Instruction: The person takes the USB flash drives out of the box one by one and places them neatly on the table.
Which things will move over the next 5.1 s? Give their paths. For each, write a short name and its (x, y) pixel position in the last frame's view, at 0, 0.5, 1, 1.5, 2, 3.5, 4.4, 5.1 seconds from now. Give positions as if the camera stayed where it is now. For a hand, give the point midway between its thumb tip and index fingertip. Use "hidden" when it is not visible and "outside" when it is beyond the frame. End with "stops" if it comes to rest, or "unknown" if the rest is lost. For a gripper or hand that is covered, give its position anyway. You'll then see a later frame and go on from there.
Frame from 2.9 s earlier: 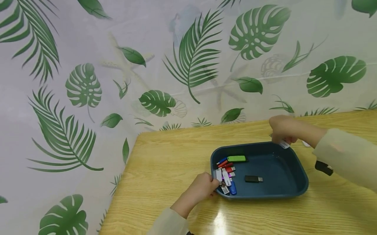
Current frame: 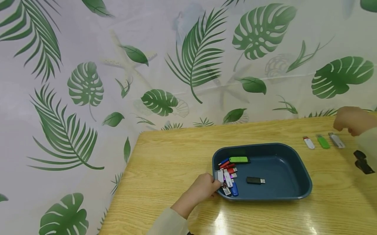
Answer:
black USB flash drive: (255, 180) (255, 180) (255, 180) (255, 180) (255, 180) (256, 182) (256, 179) (264, 167)

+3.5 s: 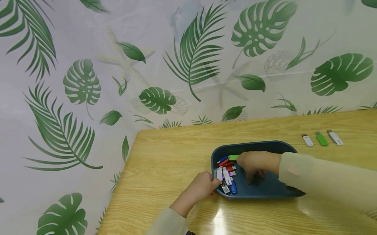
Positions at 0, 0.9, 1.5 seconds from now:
black USB flash drive: (255, 180) (255, 177) (263, 165)
right hand: (248, 172) (248, 170) (255, 159)

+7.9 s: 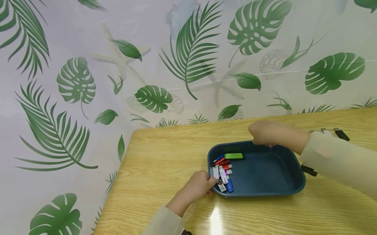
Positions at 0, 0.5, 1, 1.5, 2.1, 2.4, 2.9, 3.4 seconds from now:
long white USB flash drive: (223, 175) (223, 175) (223, 175) (224, 178) hidden hidden hidden (251, 148)
right hand: (256, 140) (241, 152) (229, 163) (225, 167) (227, 166) (228, 168) (233, 163) (249, 144)

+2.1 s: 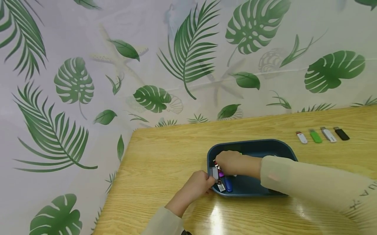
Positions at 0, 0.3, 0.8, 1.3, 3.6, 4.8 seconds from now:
long white USB flash drive: hidden hidden hidden (250, 147) hidden (359, 132)
right hand: (227, 166) (228, 167) (232, 163) (248, 143) unknown

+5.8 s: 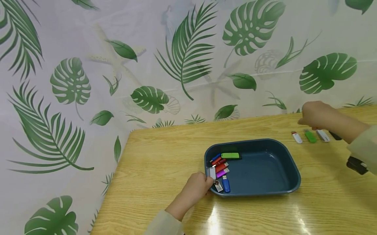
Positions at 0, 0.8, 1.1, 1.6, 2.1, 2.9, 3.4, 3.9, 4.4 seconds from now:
dark red USB flash drive: (220, 163) (220, 163) (220, 163) hidden hidden hidden hidden (237, 180) (238, 181)
lime green USB flash drive: (230, 155) (230, 155) (230, 155) hidden hidden hidden hidden (237, 171) hidden
blue USB flash drive: (226, 185) (226, 185) (226, 185) (226, 185) (233, 188) (249, 181) stops
black and silver swivel USB drive: (219, 186) (219, 186) (219, 186) (219, 186) (228, 188) (243, 177) (243, 177) (248, 175) hidden
small blue USB flash drive: (216, 157) (216, 157) (216, 157) (216, 157) (216, 157) (216, 157) (217, 167) (228, 180) (227, 179)
slim red USB flash drive: (217, 161) (217, 161) (217, 161) (217, 161) (217, 161) (217, 161) (218, 171) (233, 179) (232, 180)

